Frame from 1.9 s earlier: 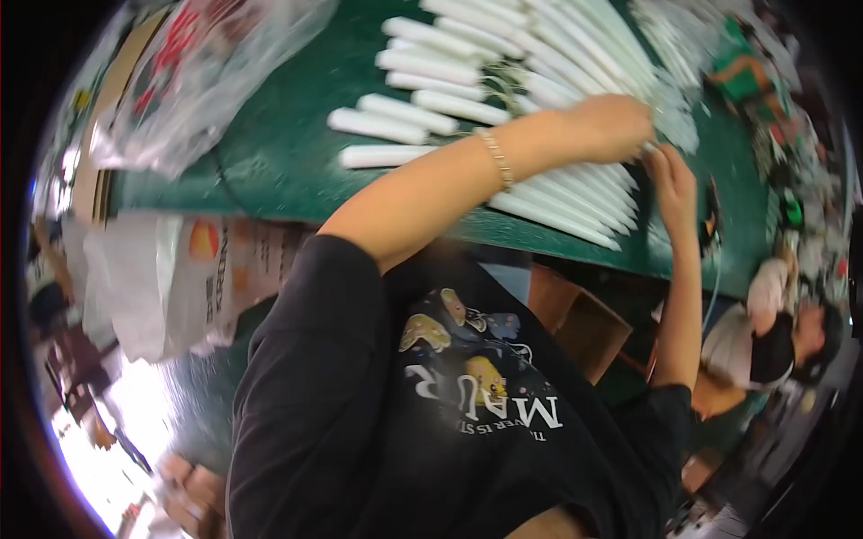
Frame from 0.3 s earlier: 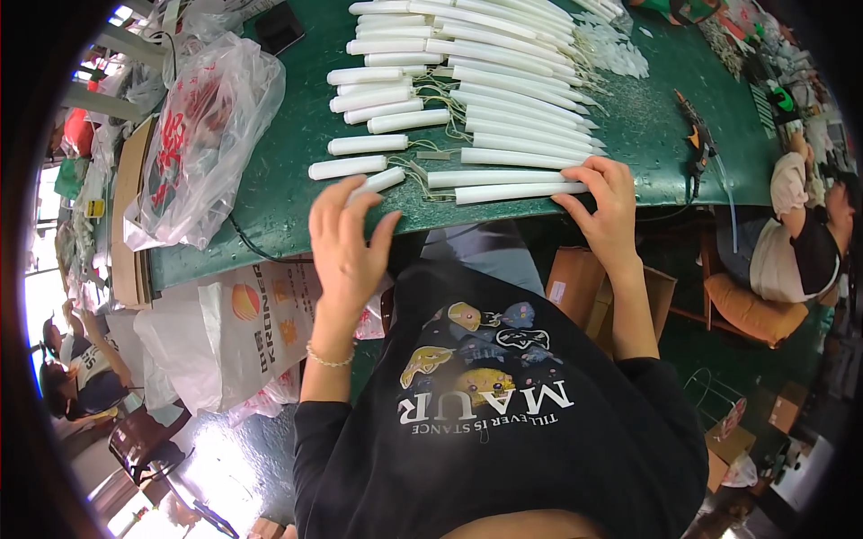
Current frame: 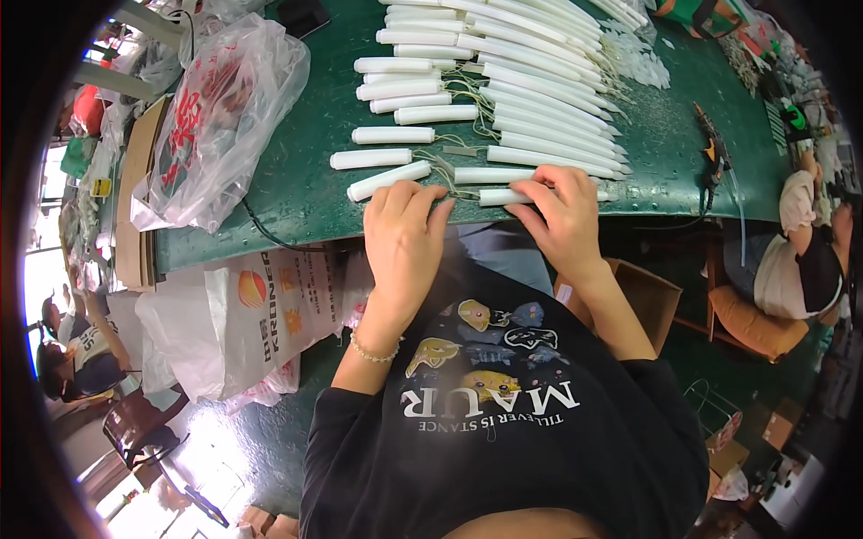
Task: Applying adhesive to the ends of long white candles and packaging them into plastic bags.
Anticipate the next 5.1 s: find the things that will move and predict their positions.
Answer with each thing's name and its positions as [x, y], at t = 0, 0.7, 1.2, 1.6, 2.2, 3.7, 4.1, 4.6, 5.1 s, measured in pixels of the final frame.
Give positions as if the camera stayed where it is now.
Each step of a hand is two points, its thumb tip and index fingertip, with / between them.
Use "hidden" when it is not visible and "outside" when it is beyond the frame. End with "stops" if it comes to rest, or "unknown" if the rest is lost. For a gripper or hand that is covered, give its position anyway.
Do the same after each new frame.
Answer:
long white taper candle: [529, 197] [507, 197] [519, 199] stops
long white taper candle: [512, 175] [512, 175] [500, 177] [507, 169] [502, 161] [505, 173] stops
long white taper candle: [553, 162] [553, 162] [553, 162] hidden hidden [538, 161] [533, 159] [530, 158] [526, 154]
short white candle base tube: [388, 179] [409, 190] stops
left hand: [447, 204]/[440, 192] [447, 213]/[460, 208] [437, 163]/[432, 159] [450, 158]/[443, 155] [445, 149]/[447, 149] [450, 150]/[441, 145] [451, 145]/[449, 144] [457, 148]/[451, 142] [461, 138]/[462, 155]
right hand: [516, 206]/[522, 187] [494, 207]/[498, 189] [501, 180]/[504, 162] [486, 173]/[488, 155] [485, 164]/[488, 146] [520, 160]/[523, 145] [510, 163]/[512, 144] [502, 163]/[507, 143] [493, 159]/[498, 141]

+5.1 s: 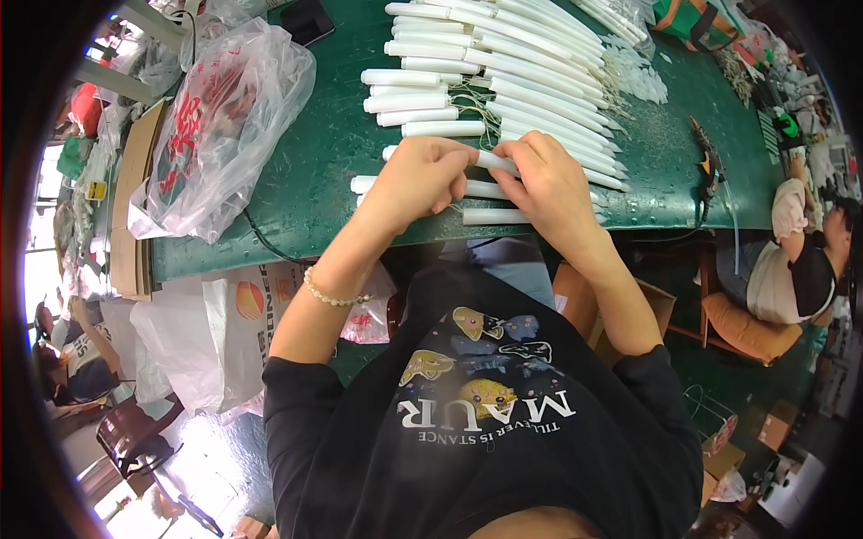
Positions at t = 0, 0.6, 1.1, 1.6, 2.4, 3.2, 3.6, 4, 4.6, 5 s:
long white taper candle: hidden [553, 168] [545, 159] [535, 168] stops
long white taper candle: hidden hidden hidden [554, 150] [544, 147] [533, 157] stops
long white taper candle: hidden hidden hidden hidden hidden [550, 137] [546, 138] [541, 136] [534, 146] [534, 146]
left hand: [466, 153]/[465, 170] [486, 148]/[479, 144] [488, 142]/[486, 155] [462, 128]/[459, 124] [478, 127]/[471, 131] [470, 112]/[463, 104] [475, 122]/[464, 119] [476, 124]/[474, 127] [454, 96]/[443, 98] [469, 109]/[460, 109]
right hand: [496, 174]/[502, 157] [540, 166]/[546, 152] [523, 162]/[531, 149] [518, 165]/[521, 153] [514, 147]/[521, 132] [524, 136]/[532, 125] [514, 137]/[521, 126] [508, 134]/[515, 123] [505, 130]/[509, 122] [500, 121]/[505, 107]

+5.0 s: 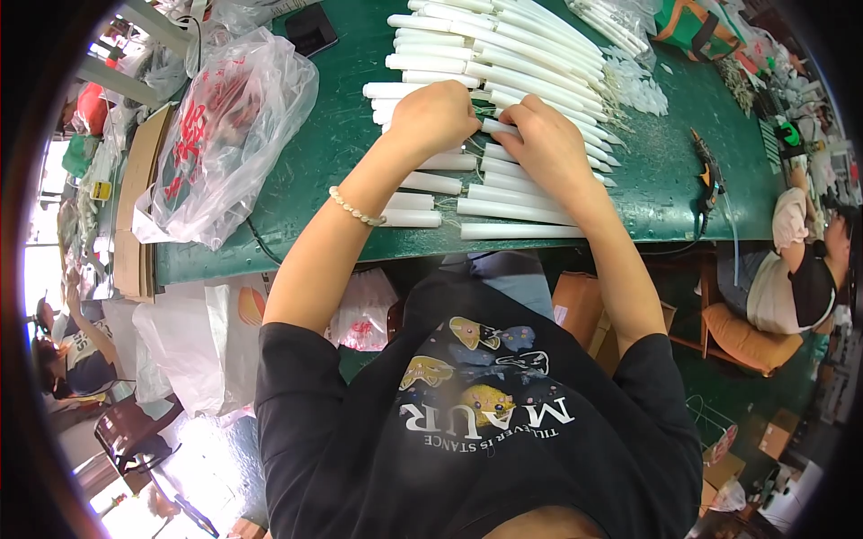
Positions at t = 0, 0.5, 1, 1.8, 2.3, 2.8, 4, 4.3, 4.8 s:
left hand: [470, 122]/[461, 121] [478, 118]/[471, 138] [462, 108]/[453, 106] [479, 118]/[467, 116] [472, 118]/[463, 121] [469, 110]/[464, 106] [466, 104]/[462, 118] [467, 103]/[460, 104] [474, 113]/[464, 124]
right hand: [500, 134]/[506, 120] [498, 136]/[504, 123] [515, 124]/[516, 117] stops

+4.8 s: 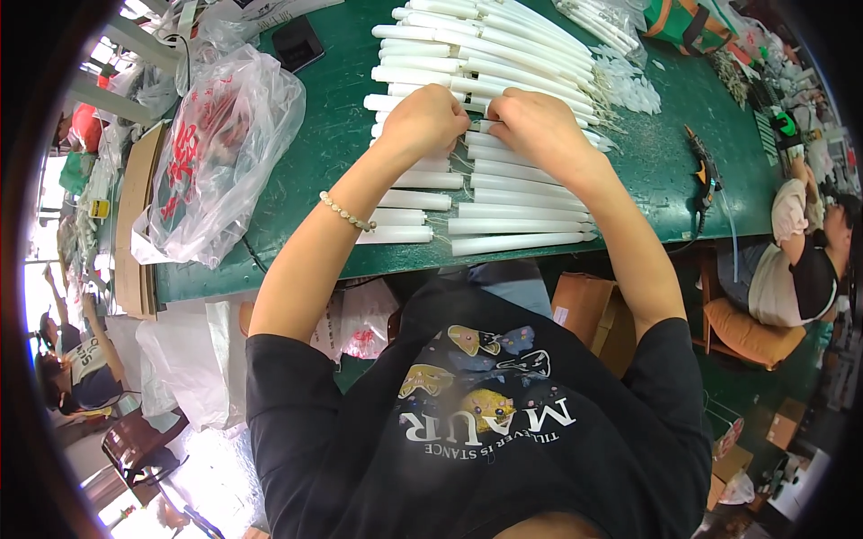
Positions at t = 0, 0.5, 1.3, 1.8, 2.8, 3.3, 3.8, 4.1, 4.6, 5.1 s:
long white taper candle: [520, 243] [520, 243] [520, 243] [520, 243] [520, 243] [520, 243] [523, 224] [522, 227] [519, 235] [538, 232]
long white taper candle: [519, 226] [519, 226] [519, 226] [519, 226] [519, 226] [519, 226] [521, 212] [519, 214] [516, 221] [538, 219]
short white candle base tube: [391, 234] [391, 234] [391, 234] [391, 234] [391, 234] [391, 234] [408, 232] [409, 232] [408, 243] [417, 243]
short white candle base tube: [391, 217] [391, 217] [391, 217] [391, 217] [391, 217] [391, 217] [407, 216] [408, 216] [406, 226] [414, 227]
left hand: [463, 121]/[453, 133] [476, 123]/[466, 142] [452, 102]/[445, 107] [451, 114]/[447, 129] [462, 100]/[464, 113] [390, 172]/[386, 149] [414, 241]/[396, 177] [432, 228]/[413, 158] [429, 216]/[412, 174] [436, 223]/[403, 171]
right hand: [496, 126]/[502, 119] [492, 128]/[497, 121] [509, 115]/[515, 109] [502, 116]/[514, 113] [489, 117]/[495, 105] [508, 185]/[503, 154] [528, 233]/[523, 190] [510, 212]/[517, 168] [500, 204]/[510, 171] [468, 245]/[475, 184]

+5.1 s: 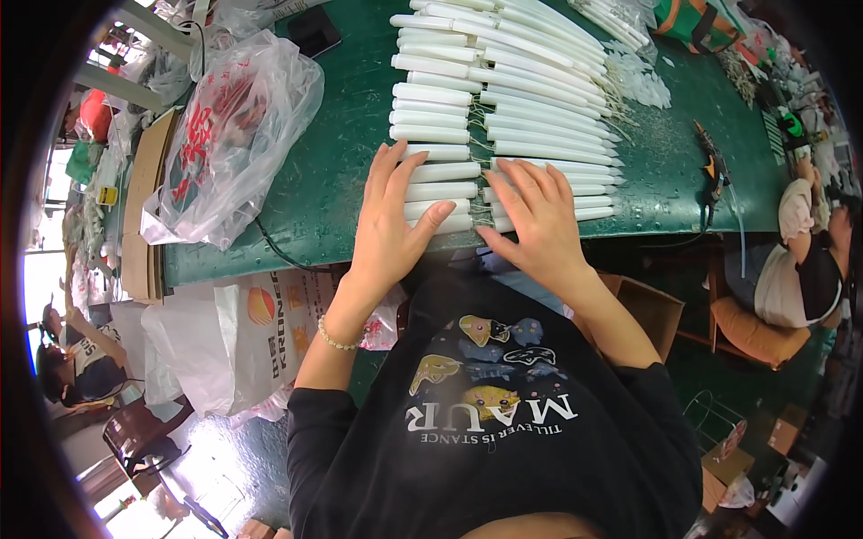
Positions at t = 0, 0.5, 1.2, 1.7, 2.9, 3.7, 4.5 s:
translucent glue squeeze bottle: outside outside outside outside [604, 268] [614, 295] [592, 309]
left hand: [452, 207]/[421, 155] [455, 206]/[436, 159] [456, 219]/[444, 166] [457, 240]/[447, 181] [439, 235]/[433, 215] [449, 236]/[445, 216] [451, 233]/[446, 213]
right hand: [482, 231]/[492, 170] [487, 234]/[486, 182] [541, 150]/[552, 98] outside [609, 290]/[617, 248] [625, 320]/[646, 278] [596, 325]/[634, 305]

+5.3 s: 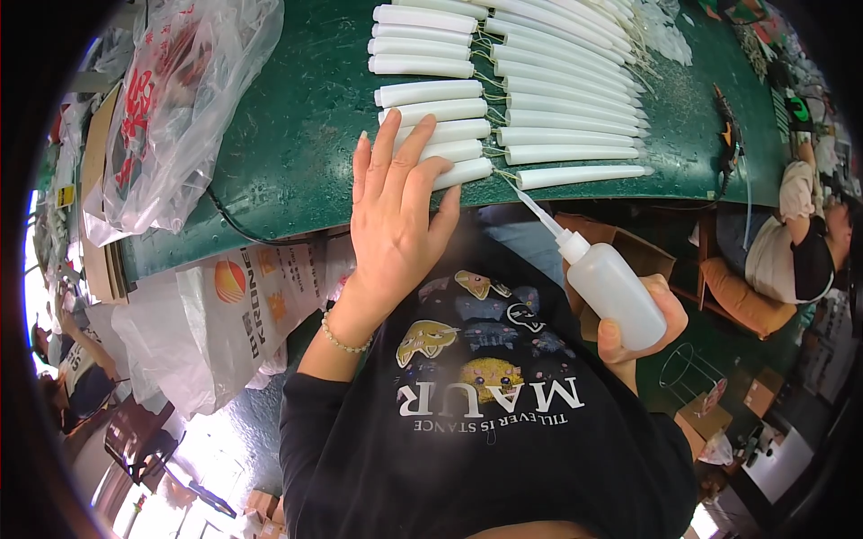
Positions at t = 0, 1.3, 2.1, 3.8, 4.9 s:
translucent glue squeeze bottle: [612, 291] [608, 276] [609, 262] [609, 216] [707, 33]
right hand: [589, 328]/[654, 281] [587, 312]/[649, 266] [584, 300]/[651, 255] [586, 249]/[652, 209] [697, 28]/[709, 39]

